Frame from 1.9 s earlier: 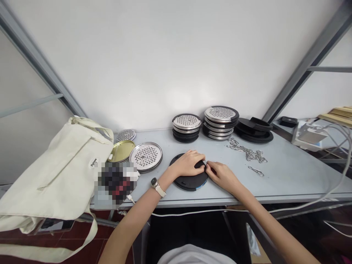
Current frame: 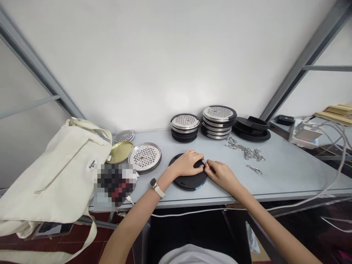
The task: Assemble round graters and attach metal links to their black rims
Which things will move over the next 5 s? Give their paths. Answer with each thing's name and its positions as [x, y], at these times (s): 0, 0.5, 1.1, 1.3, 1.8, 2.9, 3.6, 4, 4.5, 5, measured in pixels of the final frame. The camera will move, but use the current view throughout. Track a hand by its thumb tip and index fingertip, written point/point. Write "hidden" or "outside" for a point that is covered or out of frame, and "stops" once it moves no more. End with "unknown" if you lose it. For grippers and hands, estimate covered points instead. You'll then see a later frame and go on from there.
left hand: [203, 166]/[203, 165] [202, 165]/[206, 159] [202, 165]/[207, 160] [202, 165]/[207, 161] [203, 165]/[207, 161] [203, 165]/[209, 162] [202, 165]/[210, 162] [202, 164]/[208, 158] [203, 164]/[206, 160] [203, 164]/[203, 162]

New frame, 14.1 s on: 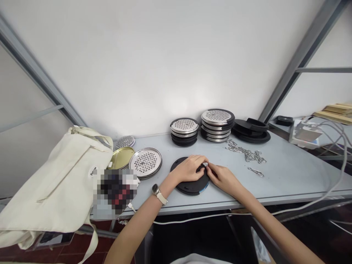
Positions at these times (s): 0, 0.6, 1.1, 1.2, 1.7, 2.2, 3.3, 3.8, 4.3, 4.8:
left hand: [203, 169]/[210, 165] [202, 168]/[209, 163] [202, 168]/[209, 163] [202, 168]/[209, 163] [202, 168]/[209, 162] [203, 168]/[208, 163] [203, 168]/[209, 163] [203, 167]/[208, 161] [203, 165]/[208, 160] [203, 164]/[202, 162]

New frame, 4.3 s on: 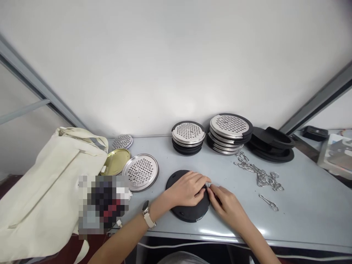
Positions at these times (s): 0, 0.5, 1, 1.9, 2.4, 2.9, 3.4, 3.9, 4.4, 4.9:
round grater with black plastic back: [188, 196] [187, 195] [187, 195] [186, 194] [176, 183] stops
small metal link clip: [208, 185] [206, 184] [206, 185] [204, 183] [191, 168] stops
left hand: [204, 190]/[211, 184] [204, 188]/[204, 183] [204, 188]/[203, 185] [201, 186]/[203, 181] [189, 172]/[191, 168] [188, 172]/[192, 163] [189, 172]/[193, 164] [190, 171]/[195, 159] [190, 171]/[194, 157] [189, 172]/[192, 154]
right hand: [208, 191]/[209, 197] [208, 191]/[211, 198] [208, 191]/[210, 198] [207, 188]/[208, 194] [193, 173]/[196, 178] stops

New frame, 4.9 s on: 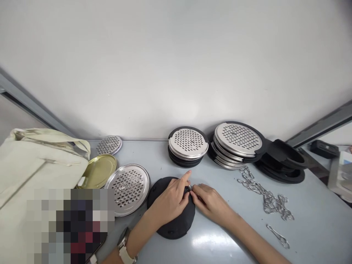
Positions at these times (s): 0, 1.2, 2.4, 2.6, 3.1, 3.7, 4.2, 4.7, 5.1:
left hand: [187, 194]/[192, 173] [187, 194]/[194, 175] [188, 193]/[195, 176] [188, 194]/[196, 176] [188, 193]/[195, 175] [188, 194]/[195, 176] [188, 193]/[195, 177] [188, 193]/[194, 176] [190, 199]/[198, 181]

